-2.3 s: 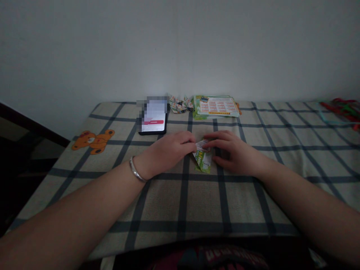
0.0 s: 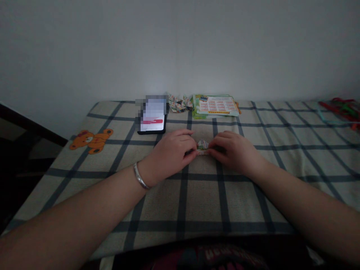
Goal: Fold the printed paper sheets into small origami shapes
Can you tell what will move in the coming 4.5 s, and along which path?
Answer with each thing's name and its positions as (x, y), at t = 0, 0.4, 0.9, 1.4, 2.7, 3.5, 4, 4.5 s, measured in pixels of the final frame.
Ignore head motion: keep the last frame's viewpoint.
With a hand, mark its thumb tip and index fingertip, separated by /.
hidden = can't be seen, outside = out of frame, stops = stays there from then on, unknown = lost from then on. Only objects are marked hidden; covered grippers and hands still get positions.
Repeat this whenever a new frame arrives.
left hand: (198, 153)/(197, 152) (199, 154)/(198, 152) (199, 151)/(195, 149) (200, 151)/(196, 151) (197, 155)/(203, 154) (196, 155)/(199, 155) (192, 154)/(199, 156) (185, 154)/(195, 157)
right hand: (208, 150)/(211, 151) (209, 152)/(214, 155) (209, 149)/(211, 151) (208, 148)/(211, 149) (209, 148)/(207, 148) (213, 154)/(207, 155) (221, 154)/(215, 156) (228, 153)/(223, 156)

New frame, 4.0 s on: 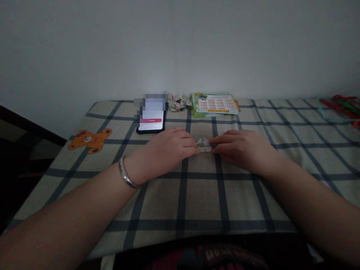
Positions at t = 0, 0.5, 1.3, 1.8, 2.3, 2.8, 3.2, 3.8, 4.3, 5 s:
left hand: (191, 153)/(198, 155) (184, 152)/(194, 156) (179, 152)/(188, 159) (188, 153)/(192, 153) (194, 154)/(200, 136) (194, 149)/(196, 144) (188, 149)/(195, 144) (195, 153)/(197, 151) (194, 153)/(199, 152) (195, 156)/(195, 153)
right hand: (221, 152)/(214, 155) (227, 152)/(223, 154) (231, 149)/(226, 152) (216, 148)/(216, 140) (213, 150)/(212, 144) (214, 148)/(214, 145) (213, 149)/(214, 148) (212, 151)/(210, 148) (212, 149)/(209, 151) (210, 150)/(211, 149)

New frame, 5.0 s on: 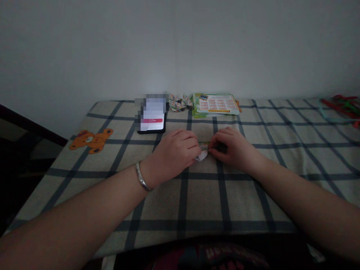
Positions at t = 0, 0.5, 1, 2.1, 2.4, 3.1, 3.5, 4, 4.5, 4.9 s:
folded green and white printed paper: (202, 151) (205, 144) (205, 144) (206, 144) (206, 144) (206, 146) (205, 144) (204, 145) (204, 145) (205, 136)
left hand: (196, 156)/(197, 153) (197, 147)/(195, 149) (199, 148)/(200, 149) (203, 148)/(202, 151) (203, 148)/(201, 150) (200, 147)/(199, 151) (202, 148)/(200, 152) (198, 147)/(196, 148) (195, 146)/(194, 148) (191, 140)/(190, 141)
right hand: (211, 150)/(212, 149) (213, 145)/(215, 144) (209, 148)/(211, 150) (209, 151)/(207, 151) (210, 150)/(208, 150) (214, 148)/(214, 151) (210, 149)/(211, 151) (213, 147)/(215, 148) (212, 148)/(213, 148) (221, 139)/(223, 140)

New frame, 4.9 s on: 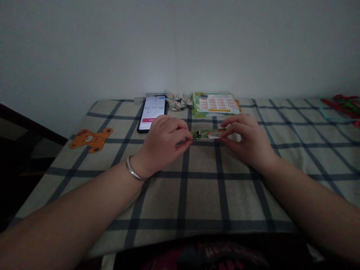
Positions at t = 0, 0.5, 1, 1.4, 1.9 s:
left hand: (190, 139)/(189, 140) (191, 138)/(191, 130) (191, 142)/(194, 134) (191, 144)/(195, 142) (191, 145)/(192, 146)
right hand: (220, 138)/(223, 139) (220, 137)/(223, 139) (219, 138)/(221, 139) (216, 143)/(213, 141) (219, 144)/(218, 141)

